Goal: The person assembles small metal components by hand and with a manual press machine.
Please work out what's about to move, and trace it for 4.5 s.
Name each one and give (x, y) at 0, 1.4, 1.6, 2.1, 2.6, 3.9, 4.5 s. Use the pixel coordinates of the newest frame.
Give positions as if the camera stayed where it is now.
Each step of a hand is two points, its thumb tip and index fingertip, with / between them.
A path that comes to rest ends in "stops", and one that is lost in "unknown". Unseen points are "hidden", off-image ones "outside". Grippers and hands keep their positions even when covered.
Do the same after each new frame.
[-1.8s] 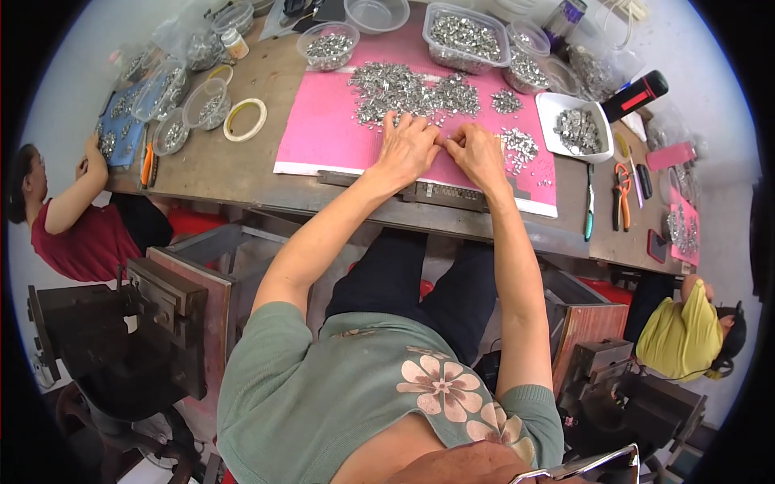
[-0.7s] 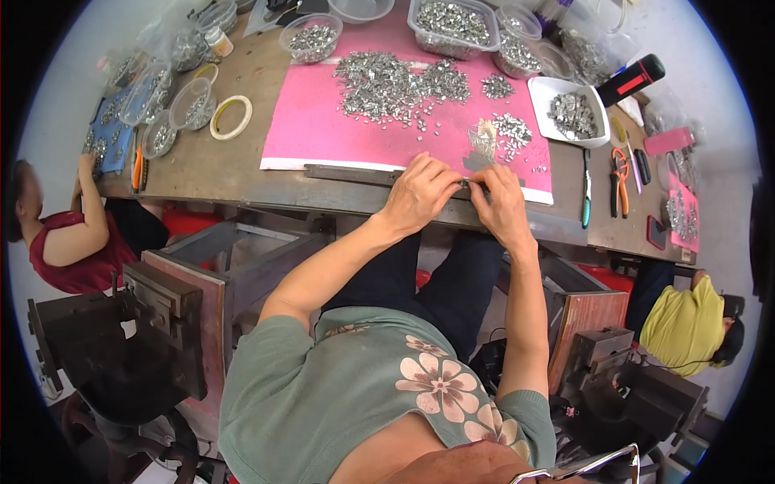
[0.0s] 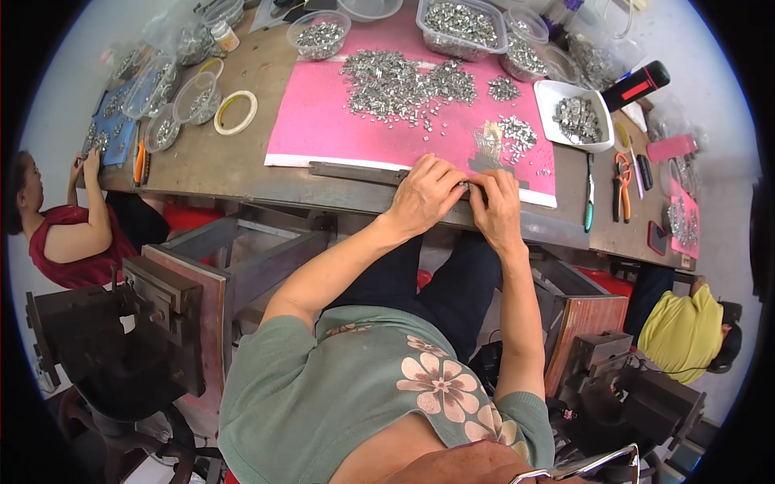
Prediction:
left hand: (459, 189)/(461, 176) (454, 186)/(454, 177) (454, 188)/(454, 177) (451, 183)/(454, 175) (455, 181)/(455, 175) (458, 186)/(459, 175) (423, 137)/(421, 133)

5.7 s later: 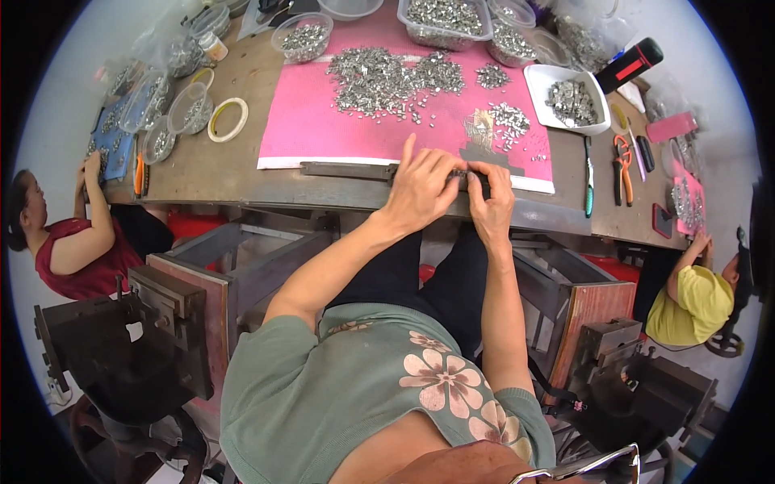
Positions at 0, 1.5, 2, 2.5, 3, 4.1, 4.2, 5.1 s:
long dark metal bar: (349, 171) (439, 181) (423, 178) stops
left hand: (450, 178)/(453, 166) (441, 195)/(447, 181) (441, 195)/(448, 180) (443, 193)/(449, 173) (444, 193)/(450, 169) (442, 195)/(450, 167) (444, 187)/(450, 163) (432, 77)/(428, 76)
right hand: (470, 176)/(473, 166) (492, 180)/(490, 177) (493, 102)/(495, 101) (460, 150)/(462, 146) (455, 151)/(457, 145) (469, 197)/(469, 185) (472, 192)/(473, 184) (454, 94)/(459, 95)

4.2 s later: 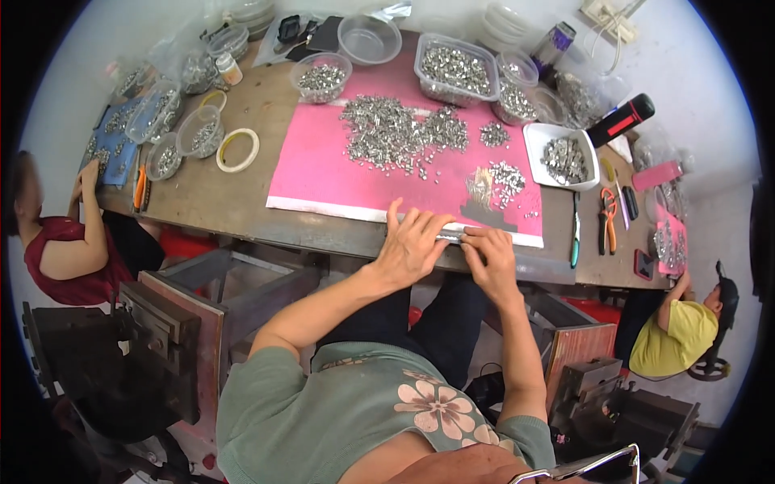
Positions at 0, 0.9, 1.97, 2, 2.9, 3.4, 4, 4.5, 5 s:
left hand: (442, 238)/(450, 216) (437, 129)/(434, 127) (439, 158)/(438, 153) (438, 163)/(438, 158) (426, 196)/(422, 192) (451, 230)/(448, 224) (448, 238)/(449, 230) (432, 242)/(442, 215) (430, 239)/(438, 218)
right hand: (467, 243)/(469, 235) (456, 147)/(461, 147) (457, 236)/(459, 232) (460, 235)/(461, 232) (441, 200)/(445, 197) (453, 207)/(456, 203) (452, 204)/(454, 199) (456, 227)/(459, 225) (450, 232)/(453, 229)

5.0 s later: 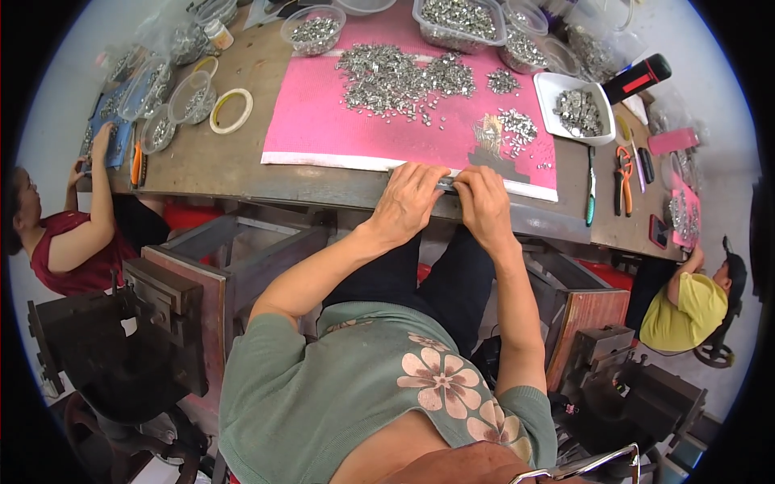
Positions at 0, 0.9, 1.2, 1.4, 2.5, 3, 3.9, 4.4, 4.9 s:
left hand: (437, 192)/(444, 169) (469, 122)/(470, 121) (463, 124)/(465, 120) (461, 121)/(468, 119) (455, 137)/(455, 132) (460, 136)/(462, 131) (457, 164)/(459, 155) (457, 182)/(461, 172) (457, 185)/(465, 177)
right hand: (458, 184)/(461, 181) (461, 191)/(460, 179) (467, 187)/(466, 175) (482, 157)/(482, 138) (478, 159)/(479, 151) (476, 161)/(479, 157) (472, 184)/(477, 180) (472, 187)/(476, 182) (483, 184)/(483, 178)

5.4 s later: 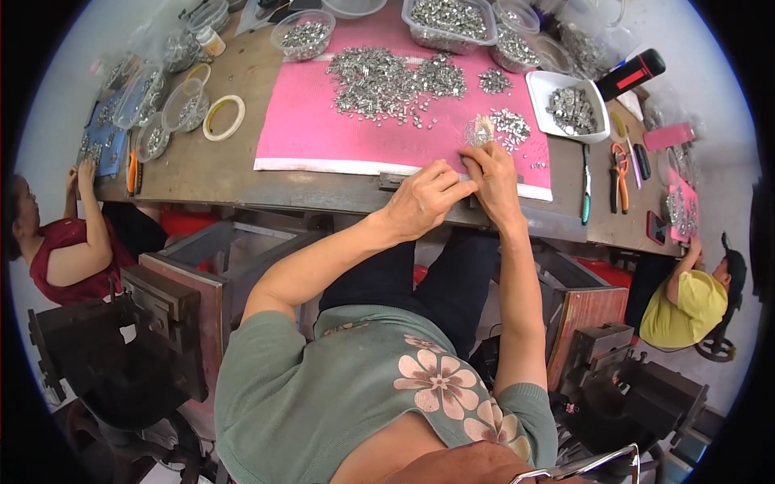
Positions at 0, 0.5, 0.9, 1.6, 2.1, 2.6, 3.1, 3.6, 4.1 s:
pinch of small silver metal parts: hidden hidden hidden hidden (369, 78) (421, 139) (408, 143) stops
left hand: (448, 196)/(469, 184) (431, 196)/(442, 174) (432, 194)/(441, 171) (374, 89)/(368, 67) (367, 83)/(369, 79) (419, 141)/(420, 136) (390, 153)/(388, 149) (395, 156)/(393, 152) (409, 177)/(407, 173)
right hand: (468, 159)/(467, 150) (458, 182)/(459, 180) (456, 181)/(457, 179) (426, 111)/(424, 102) (398, 85)/(400, 83) (435, 150)/(438, 146) (430, 151)/(437, 147) (429, 182)/(432, 179) (426, 183)/(429, 179)

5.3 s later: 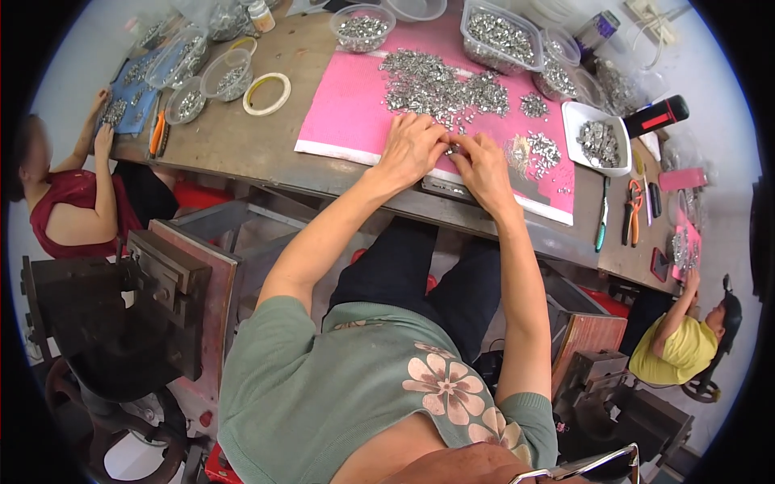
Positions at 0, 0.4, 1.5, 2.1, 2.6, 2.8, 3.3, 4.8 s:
left hand: (443, 146)/(442, 141) (433, 152)/(430, 148) (458, 192)/(457, 185) (460, 198)/(462, 189) (448, 165)/(450, 153) (447, 155)/(444, 146) (434, 153)/(433, 150) (468, 193)/(468, 187)
right hand: (458, 154)/(457, 142) (477, 163)/(479, 160) (469, 165)/(477, 164) (471, 164)/(477, 165) (477, 195)/(481, 192) (474, 195)/(479, 192) (472, 196)/(475, 191) (485, 197)/(487, 191)

